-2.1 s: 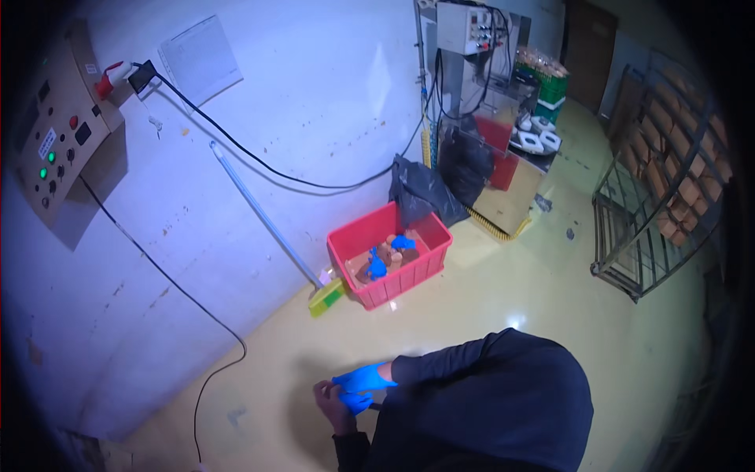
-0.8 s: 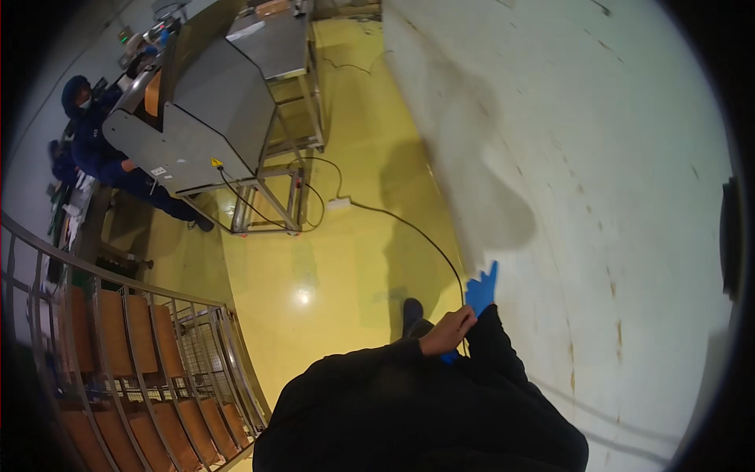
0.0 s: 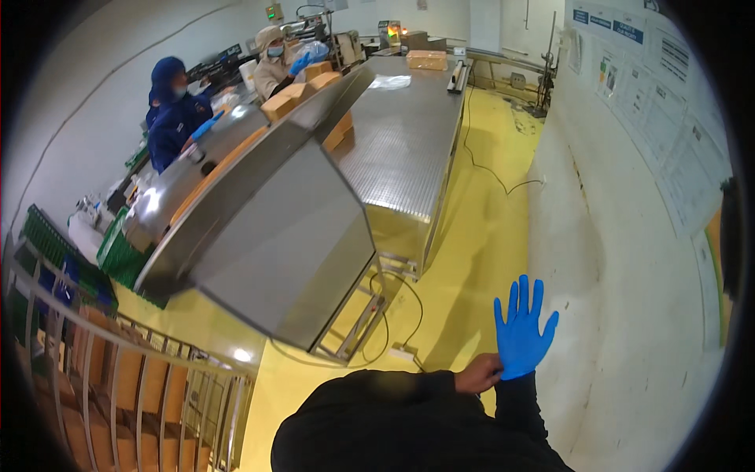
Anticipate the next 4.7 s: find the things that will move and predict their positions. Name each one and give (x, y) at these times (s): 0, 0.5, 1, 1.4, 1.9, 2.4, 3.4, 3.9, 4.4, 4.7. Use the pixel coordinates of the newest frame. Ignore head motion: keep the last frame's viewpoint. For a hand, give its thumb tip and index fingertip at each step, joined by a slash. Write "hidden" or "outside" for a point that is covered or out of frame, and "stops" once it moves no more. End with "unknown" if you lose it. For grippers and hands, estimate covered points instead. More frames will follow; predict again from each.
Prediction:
blue disposable glove: (487, 363) (509, 214) (463, 139) (434, 118) (438, 100) (428, 113) (438, 106) (437, 98) stops
left hand: (502, 377)/(505, 371) (504, 193)/(502, 193) (455, 137)/(447, 135) (424, 118)/(413, 120) (435, 89)/(432, 89) (419, 118)/(413, 119) (443, 107)/(442, 110) (445, 97)/(445, 100) (434, 96)/(433, 98) (440, 89)/(436, 84)
right hand: (560, 311)/(541, 282) (518, 224)/(510, 228) (477, 142)/(476, 144) (450, 117)/(449, 118) (441, 105)/(427, 104) (444, 107)/(440, 109) (446, 108)/(444, 110) (447, 101)/(445, 103) (438, 100)/(438, 102) (437, 98)/(438, 101)

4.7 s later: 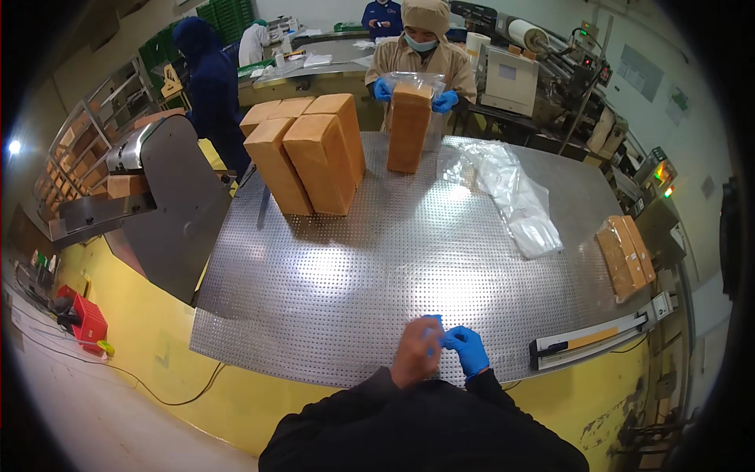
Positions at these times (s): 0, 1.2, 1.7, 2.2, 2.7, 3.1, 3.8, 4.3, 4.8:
blue disposable glove: (434, 330) (500, 308) (511, 282) (510, 293) hidden hidden hidden hidden hidden
left hand: (438, 343)/(443, 333) (501, 326)/(499, 329) (511, 275)/(502, 267) (494, 279)/(498, 278) (500, 253)/(499, 249) (564, 298)/(590, 286) (543, 314)/(547, 309) (461, 355)/(447, 333) (459, 350)/(447, 334)
right hand: (447, 337)/(445, 339) (509, 329)/(505, 328) (521, 321)/(519, 317) (523, 329)/(523, 327) (517, 339)/(516, 335) (546, 333)/(538, 334) (521, 327)/(516, 323) (523, 249)/(526, 241) (522, 220)/(522, 212)

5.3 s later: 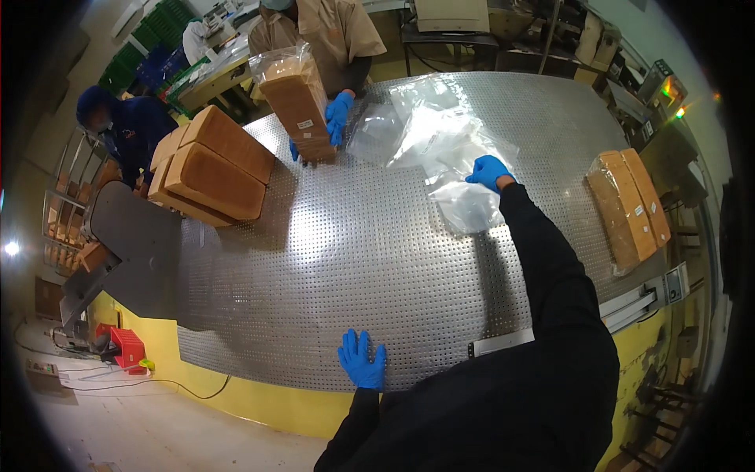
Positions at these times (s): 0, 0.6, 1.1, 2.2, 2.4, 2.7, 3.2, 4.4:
clear plastic bag: (468, 192) (346, 317) (290, 333) (237, 334) (237, 333) (237, 332) (236, 329) (247, 320)
loaf of bread: (215, 183) (215, 183) (215, 183) (226, 173) (223, 176) (228, 184) (218, 208) (288, 311)
left hand: (381, 349)/(364, 335) (322, 310)/(323, 297) (265, 335)/(268, 327) (221, 360)/(224, 360) (220, 358)/(222, 358) (219, 354)/(222, 354) (217, 351)/(221, 352) (277, 367)/(273, 358)
right hand: (468, 184)/(475, 177) (358, 388)/(356, 378) (320, 304)/(329, 298) (183, 157)/(191, 145) (179, 160)/(190, 147) (175, 151)/(195, 145) (169, 198)/(172, 182) (204, 322)/(194, 288)

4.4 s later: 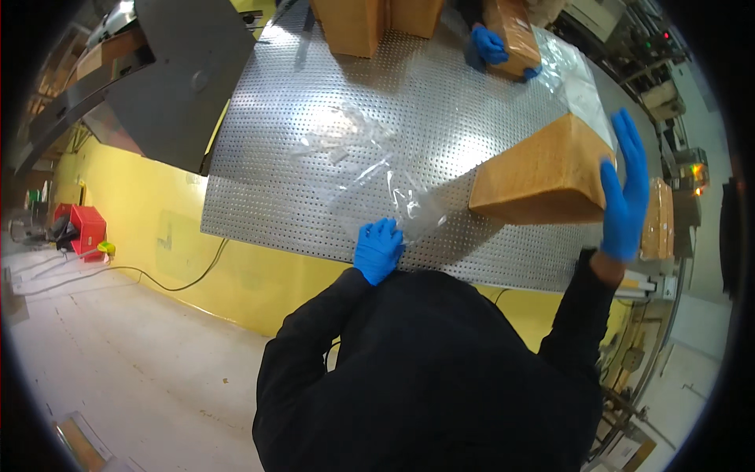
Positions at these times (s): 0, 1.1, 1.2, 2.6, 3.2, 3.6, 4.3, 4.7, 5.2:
clear plastic bag: (372, 175) (407, 210) (407, 211) (403, 214) (373, 196) (362, 188) (371, 225) (379, 283) (470, 274)
left hand: (399, 247)/(399, 233) (340, 151)/(323, 141) (353, 155)/(337, 143) (330, 163)/(329, 165) (447, 246)/(440, 243) (404, 221)/(397, 228) (430, 257)/(436, 255) (442, 249)/(447, 247) (441, 240)/(444, 239)
right hand: (608, 158)/(620, 121) (461, 245)/(461, 250) (461, 246)/(461, 251) (463, 240)/(466, 245) (443, 229)/(445, 239) (472, 234)/(475, 232) (427, 235)/(414, 224) (455, 307)/(437, 293) (588, 285)/(568, 283)

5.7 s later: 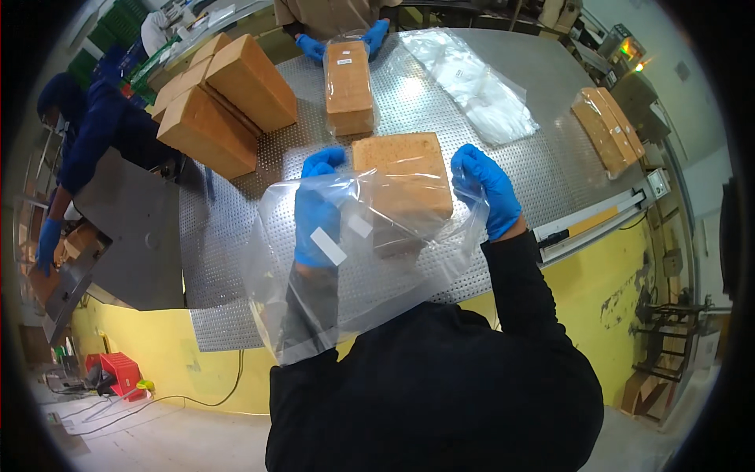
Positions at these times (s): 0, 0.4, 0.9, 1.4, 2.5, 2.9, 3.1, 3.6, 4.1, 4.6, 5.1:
clear plastic bag: (354, 254) (365, 193) (362, 179) (360, 184) (363, 196) (366, 199) (365, 201) (365, 213) (363, 190) (366, 195) (358, 196)
left hand: (348, 180)/(345, 164) (357, 170)/(349, 156) (357, 166)/(348, 152) (359, 176)/(349, 160) (352, 232)/(346, 209) (355, 233)/(343, 204) (353, 234)/(346, 209) (343, 225)/(343, 206) (331, 173)/(341, 166) (343, 170)/(347, 162) (347, 181)/(347, 173)
right hand: (466, 159)/(460, 166) (438, 132)/(435, 135) (432, 139)/(421, 141) (432, 147)/(426, 152) (472, 195)/(456, 177) (467, 224)/(462, 215) (459, 229)/(460, 217) (447, 235)/(450, 228) (448, 162)/(442, 156) (445, 161)/(440, 154) (437, 154)/(430, 151)

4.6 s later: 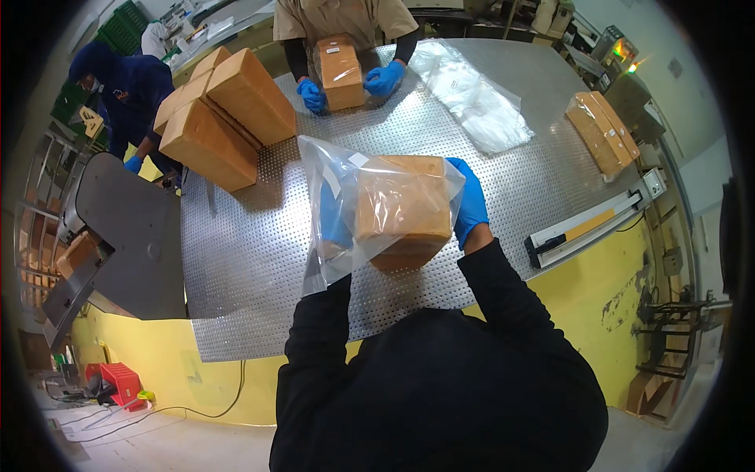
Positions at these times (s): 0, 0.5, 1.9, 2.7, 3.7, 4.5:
clear plastic bag: (366, 206) (359, 207) (401, 228) (385, 220) (399, 207) (439, 229)
loaf of bread: (402, 210) (402, 210) (402, 210) (402, 210) (392, 201) (439, 223)
left hand: (344, 182)/(348, 174) (348, 192)/(348, 185) (363, 255)/(355, 239) (353, 236)/(353, 227) (361, 235)/(365, 224) (394, 233)/(404, 233)
right hand: (442, 172)/(437, 165) (434, 165)/(428, 162) (436, 222)/(434, 222) (427, 220)/(419, 219) (425, 229)/(419, 222) (469, 267)/(470, 258)

